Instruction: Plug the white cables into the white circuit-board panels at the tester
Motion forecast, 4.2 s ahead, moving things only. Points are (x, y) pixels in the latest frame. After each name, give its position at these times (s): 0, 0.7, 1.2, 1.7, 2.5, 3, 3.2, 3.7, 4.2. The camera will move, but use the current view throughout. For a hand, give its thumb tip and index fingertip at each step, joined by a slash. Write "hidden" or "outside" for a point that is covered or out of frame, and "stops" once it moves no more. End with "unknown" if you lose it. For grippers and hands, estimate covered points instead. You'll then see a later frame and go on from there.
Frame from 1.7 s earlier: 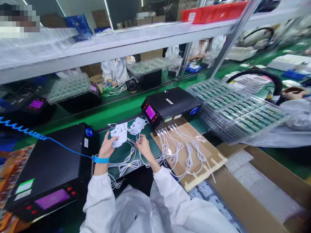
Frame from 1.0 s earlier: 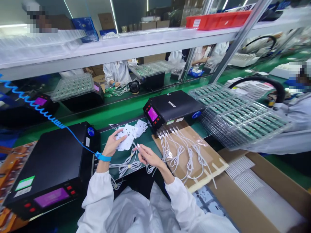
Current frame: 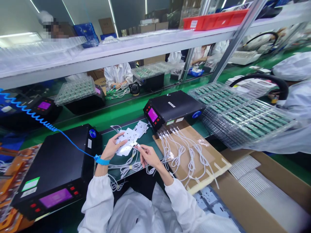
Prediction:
white circuit-board panel: (130, 138) (130, 138) (130, 140) (129, 139) (132, 142) stops
white circuit-board panel: (124, 148) (123, 148) (122, 149) (121, 148) (131, 155) stops
left hand: (128, 140)/(126, 133) (128, 141)/(125, 134) (128, 144)/(126, 135) (127, 141)/(124, 135) (135, 147)/(133, 143) (135, 149)/(133, 147) (134, 149)/(133, 146) (133, 147)/(134, 145) (135, 146)/(134, 150)
right hand: (137, 147)/(133, 149) (136, 149)/(133, 153) (134, 151)/(134, 157) (138, 153)/(134, 146) stops

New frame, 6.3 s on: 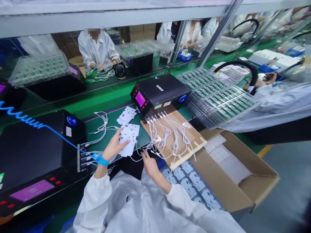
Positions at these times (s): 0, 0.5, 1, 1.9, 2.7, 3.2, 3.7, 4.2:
white circuit-board panel: (127, 142) (129, 145) (129, 147) (128, 149) (126, 153) (127, 153) (126, 153) (135, 148)
left hand: (130, 140)/(123, 128) (132, 143)/(127, 131) (131, 145)/(126, 135) (129, 146)/(126, 136) (127, 150)/(124, 139) (129, 151)/(127, 140) (128, 151)/(125, 140) (136, 146)/(134, 137)
right hand: (148, 160)/(141, 153) (146, 155)/(143, 151) (145, 154)/(142, 151) (151, 158)/(144, 151) (151, 157)/(148, 154) (147, 153)/(147, 153) (147, 154)/(148, 155) (151, 156)/(147, 157)

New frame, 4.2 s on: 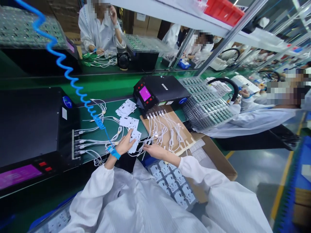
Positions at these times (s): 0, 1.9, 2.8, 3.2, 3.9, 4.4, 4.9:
white circuit-board panel: (134, 140) hidden (128, 133) (127, 134) (128, 134) (126, 132) (136, 133)
right hand: (148, 150)/(144, 150) (145, 142)/(142, 138) (146, 140)/(143, 138) (146, 142)/(143, 138) (145, 143)/(141, 139) (151, 132)/(147, 132) (147, 128)/(144, 125)

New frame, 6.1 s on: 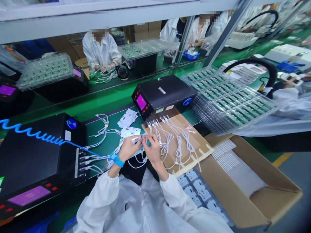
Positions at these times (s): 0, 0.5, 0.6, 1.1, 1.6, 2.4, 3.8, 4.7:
white circuit-board panel: (137, 144) (136, 139) (135, 136) (136, 136) (135, 136) (138, 137) stops
stack of white circuit-board panels: (127, 118) (127, 118) (127, 118) (127, 118) (127, 118) (128, 116) (126, 162) (128, 169)
white cable: hidden hidden hidden hidden hidden (164, 148) (157, 150) (154, 145)
left hand: (142, 138)/(144, 136) (141, 136)/(142, 135) (135, 131)/(135, 132) (134, 130)/(133, 131) (132, 130)/(131, 128) (130, 119)/(125, 117) (127, 160)/(122, 149) (130, 165)/(123, 154)
right hand: (144, 139)/(141, 137) (143, 136)/(141, 135) (144, 134)/(141, 132) (146, 133)/(142, 131) (142, 133)/(140, 134) (171, 152)/(168, 150) (160, 156)/(157, 153) (159, 147)/(154, 141)

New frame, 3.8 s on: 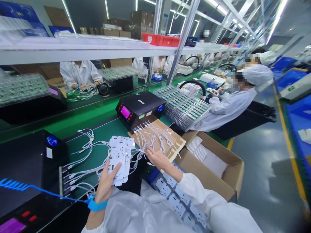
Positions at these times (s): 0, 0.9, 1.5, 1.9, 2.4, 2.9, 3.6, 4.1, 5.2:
stack of white circuit-board panels: (120, 165) (123, 170) (137, 161) (140, 160) (140, 160) (140, 162) (141, 165) (141, 165) (146, 168)
white circuit-board panel: hidden hidden (137, 156) (139, 156) (140, 156) (140, 158) (142, 161) (141, 161) (145, 164)
white cable: (145, 150) (143, 148) (151, 153) (153, 155) (153, 156) (153, 158) (154, 159) (154, 158) (154, 152)
left hand: (121, 162)/(113, 155) (124, 165)/(115, 160) (139, 155)/(135, 153) (136, 151)/(135, 152) (137, 151)/(136, 152) (137, 152)/(135, 153) (140, 155)/(140, 155) (138, 155)/(137, 155) (145, 159)/(143, 157)
right hand: (149, 154)/(146, 153) (147, 148)/(142, 144) (154, 151)/(153, 152) (154, 151)/(154, 156) (154, 152)/(152, 156) (155, 154)/(154, 158) (155, 155)/(154, 158) (157, 150)/(154, 152) (156, 145)/(154, 146)

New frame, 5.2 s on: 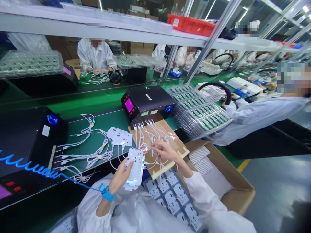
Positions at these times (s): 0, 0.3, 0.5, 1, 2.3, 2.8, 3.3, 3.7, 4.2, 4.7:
stack of white circuit-board panels: (134, 170) (139, 168) (140, 169) (141, 171) (140, 167) (140, 169) (142, 171) (143, 172) (143, 180) (132, 182)
white circuit-board panel: (135, 164) (140, 163) (141, 165) (142, 166) (141, 162) (141, 163) (143, 164) (144, 166) (148, 166) (149, 162)
white cable: (148, 154) (144, 143) stops
white cable: (155, 138) (155, 138) (155, 138) (155, 138) (155, 138) (156, 152) (159, 153) (158, 153) (157, 148) (157, 148)
left hand: (135, 160)/(135, 157) (141, 159)/(140, 155) (142, 159)/(142, 156) (140, 160)/(142, 156) (139, 159)/(140, 159) (135, 161)/(136, 158) unknown
right hand: (152, 148)/(149, 148) (148, 150)/(145, 148) (143, 155)/(140, 153) (142, 157)/(139, 156) (154, 176)/(151, 170) (166, 176)/(155, 169) (175, 164)/(172, 160) (176, 162)/(173, 161) (163, 168)/(157, 161) (162, 163)/(158, 159)

